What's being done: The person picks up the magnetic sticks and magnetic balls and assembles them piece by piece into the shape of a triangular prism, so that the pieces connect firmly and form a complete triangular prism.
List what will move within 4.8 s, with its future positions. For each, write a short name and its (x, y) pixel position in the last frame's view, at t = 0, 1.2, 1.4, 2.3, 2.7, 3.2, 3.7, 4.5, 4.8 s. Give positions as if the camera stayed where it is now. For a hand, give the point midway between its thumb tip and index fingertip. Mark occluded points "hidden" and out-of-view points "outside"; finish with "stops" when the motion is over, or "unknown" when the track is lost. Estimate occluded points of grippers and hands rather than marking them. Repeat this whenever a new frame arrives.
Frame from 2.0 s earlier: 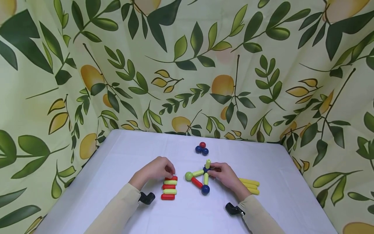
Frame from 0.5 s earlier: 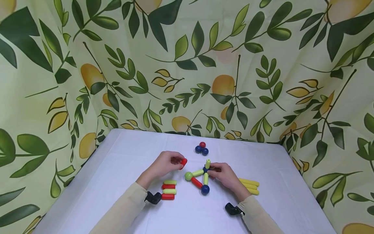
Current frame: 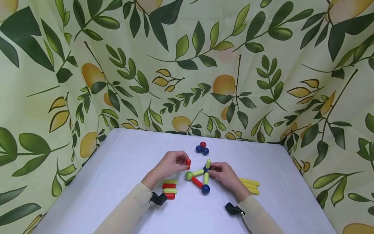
short light green magnetic stick: (171, 182) (171, 182) (171, 182) (172, 181) (173, 179) (174, 175) (189, 169) (194, 174) (195, 174)
left hand: (190, 166) (191, 171) (186, 170) (174, 182) (175, 180) (178, 178) (192, 171) (198, 176) (198, 176)

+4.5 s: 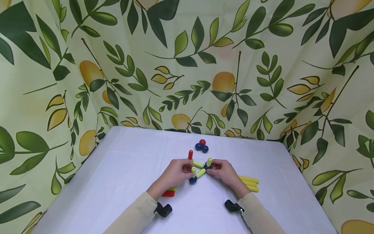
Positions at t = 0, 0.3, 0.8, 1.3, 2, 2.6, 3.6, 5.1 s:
short red magnetic stick: (191, 155) (191, 155) (191, 155) (197, 156) stops
left hand: (197, 174) (198, 174) (197, 180) (192, 179) (191, 181) (190, 178) stops
right hand: (209, 169) (209, 169) (209, 170) (212, 177) (210, 144) (206, 151) (206, 147) (208, 136)

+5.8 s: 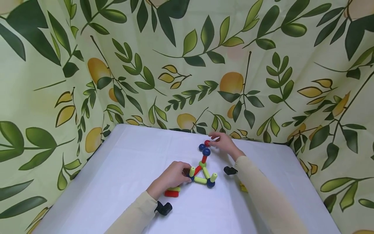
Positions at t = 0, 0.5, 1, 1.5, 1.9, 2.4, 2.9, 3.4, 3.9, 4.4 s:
red magnetic ball: (207, 143) (207, 143) (211, 140) (218, 142) (219, 157) (219, 168) (217, 172) stops
left hand: (194, 179) (194, 179) (194, 179) (194, 178) (195, 179) (195, 179) (194, 179) (195, 179) (193, 175) (197, 145)
right hand: (211, 140) (208, 144) (213, 140) (220, 143) (222, 159) (221, 171) (219, 174) (217, 173) (219, 175) (217, 180)

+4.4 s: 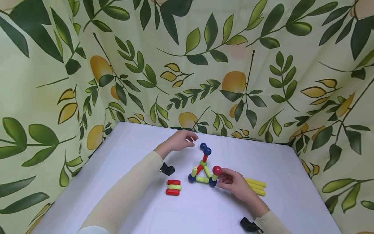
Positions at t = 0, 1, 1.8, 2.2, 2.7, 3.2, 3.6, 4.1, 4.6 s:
blue magnetic ball: (203, 146) (198, 146) (195, 144) (197, 155) (196, 165) stops
left hand: (199, 144) (203, 152) (200, 146) (201, 157) (200, 167) (199, 168) (198, 166) (195, 180) (196, 180)
right hand: (218, 180) (216, 183) (216, 183) (216, 183) (216, 183) (216, 183) (220, 182) (255, 177) (255, 178)

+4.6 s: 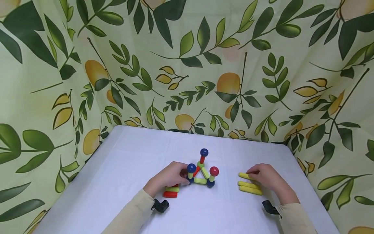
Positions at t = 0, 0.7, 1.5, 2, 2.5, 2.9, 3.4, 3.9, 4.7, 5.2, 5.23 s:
long yellow magnetic stick: (248, 176) (247, 170) (208, 157) (203, 169) (202, 173) stops
short red magnetic stick: (172, 185) (172, 185) (172, 185) (172, 185) (172, 185) (172, 185) (172, 185) (172, 185) (172, 185) (173, 179) (173, 177)
left hand: (193, 181) (193, 181) (193, 181) (193, 181) (194, 180) (194, 180) (194, 180) (193, 179) (173, 184) (174, 180) (174, 179)
right hand: (251, 178) (249, 173) (210, 158) (202, 170) (203, 176) (204, 177) (218, 162) (252, 162) (217, 182) (213, 182) (213, 182)

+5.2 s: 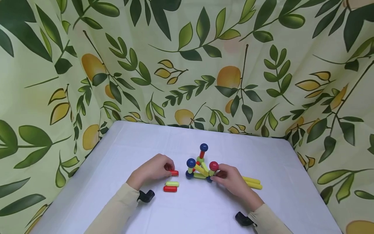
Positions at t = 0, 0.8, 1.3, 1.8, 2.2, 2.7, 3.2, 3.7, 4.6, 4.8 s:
short red magnetic stick: (202, 155) (202, 155) (202, 155) (202, 155) (204, 155) (212, 165) (212, 171) stops
short light green magnetic stick: (191, 170) (191, 170) (191, 170) (191, 170) (190, 168) (191, 160) hidden hidden hidden hidden
blue magnetic ball: (204, 148) (204, 148) (204, 148) (204, 148) (206, 148) (215, 158) (215, 165) stops
red magnetic ball: (214, 166) (214, 166) (214, 166) (214, 166) (213, 166) (199, 172) (192, 170) (193, 169) (191, 166) (191, 163)
blue magnetic ball: (191, 163) (191, 163) (191, 163) (191, 163) (191, 161) (192, 152) (196, 150) (196, 150) (199, 148) (200, 147)
long yellow magnetic stick: (202, 170) (202, 170) (202, 170) (202, 170) (201, 171) (193, 171) hidden hidden hidden hidden
short red magnetic stick: (173, 173) (204, 159) (203, 164) (202, 164) (202, 164) (195, 161) (194, 159) (195, 158) (195, 156) (196, 155)
left hand: (174, 175) (205, 162) (205, 166) unknown
right hand: (213, 177) (213, 177) (213, 178) (212, 178) (212, 180) (201, 187) (196, 189) (243, 171) (246, 178) (245, 179)

